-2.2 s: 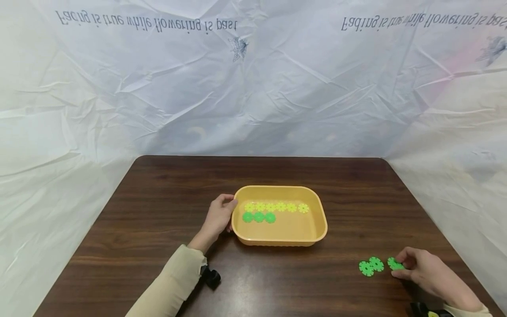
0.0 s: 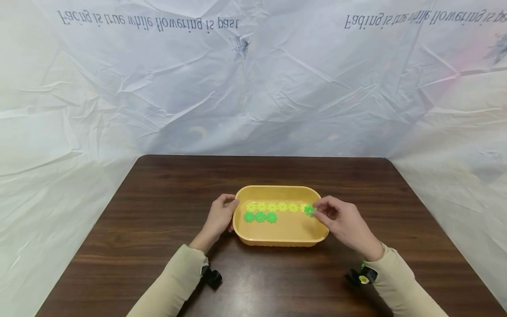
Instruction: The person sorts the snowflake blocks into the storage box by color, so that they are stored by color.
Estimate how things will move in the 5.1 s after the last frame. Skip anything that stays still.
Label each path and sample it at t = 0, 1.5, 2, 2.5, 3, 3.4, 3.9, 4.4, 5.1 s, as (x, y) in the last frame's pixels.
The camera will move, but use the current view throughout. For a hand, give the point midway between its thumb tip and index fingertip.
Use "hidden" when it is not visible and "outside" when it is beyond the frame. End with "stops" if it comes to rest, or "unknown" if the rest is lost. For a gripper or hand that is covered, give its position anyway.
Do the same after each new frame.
green snowflake block: (310, 210) (283, 216) stops
right hand: (317, 214) (288, 213) (287, 213) (286, 212) (299, 206) (341, 208) (385, 229) (398, 251) (396, 266)

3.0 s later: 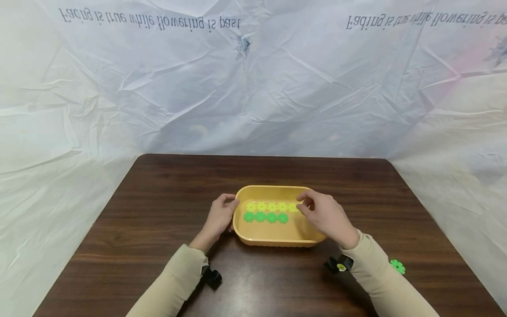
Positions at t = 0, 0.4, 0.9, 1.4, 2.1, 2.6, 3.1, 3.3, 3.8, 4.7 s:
green snowflake block: (398, 267) (398, 267) (398, 267) (398, 267) (397, 265) (397, 264) (397, 264) (398, 264) (399, 267) (373, 235)
right hand: (300, 206) (341, 208) (385, 230) (398, 252) (396, 267) (396, 268) (396, 269) (396, 268) (400, 266) (377, 235)

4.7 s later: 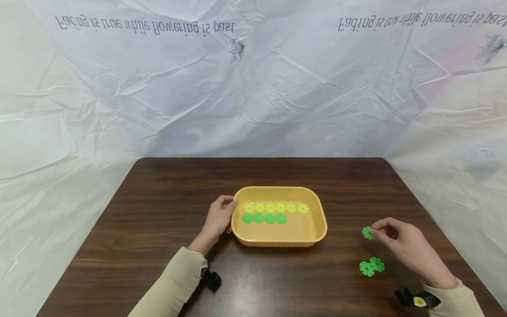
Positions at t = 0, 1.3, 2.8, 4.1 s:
green snowflake block: (369, 232) (304, 216) (292, 218) (292, 218)
right hand: (374, 233) (301, 219) (293, 224) (364, 235)

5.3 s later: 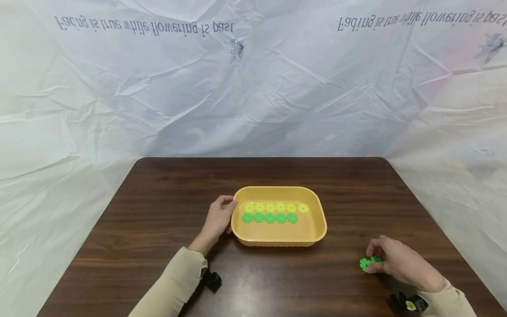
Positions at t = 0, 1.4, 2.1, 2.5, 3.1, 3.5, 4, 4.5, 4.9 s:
green snowflake block: (375, 261) (373, 252) (342, 213) (314, 210) (306, 218) stops
right hand: (371, 267) (370, 254) (347, 217) (320, 215) (308, 226) (309, 227) (309, 228) (310, 215) (343, 217)

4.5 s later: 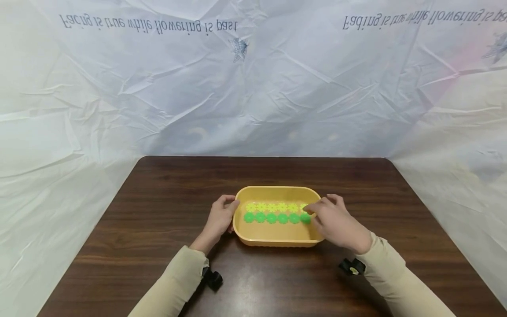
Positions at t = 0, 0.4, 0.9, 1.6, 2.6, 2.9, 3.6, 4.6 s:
green snowflake block: (368, 267) (368, 267) (368, 267) (366, 263) (364, 265) (360, 259) (344, 219) (295, 213)
right hand: (313, 216) (346, 218) (364, 265) (367, 268) (364, 266) (360, 259) (351, 219) (302, 213)

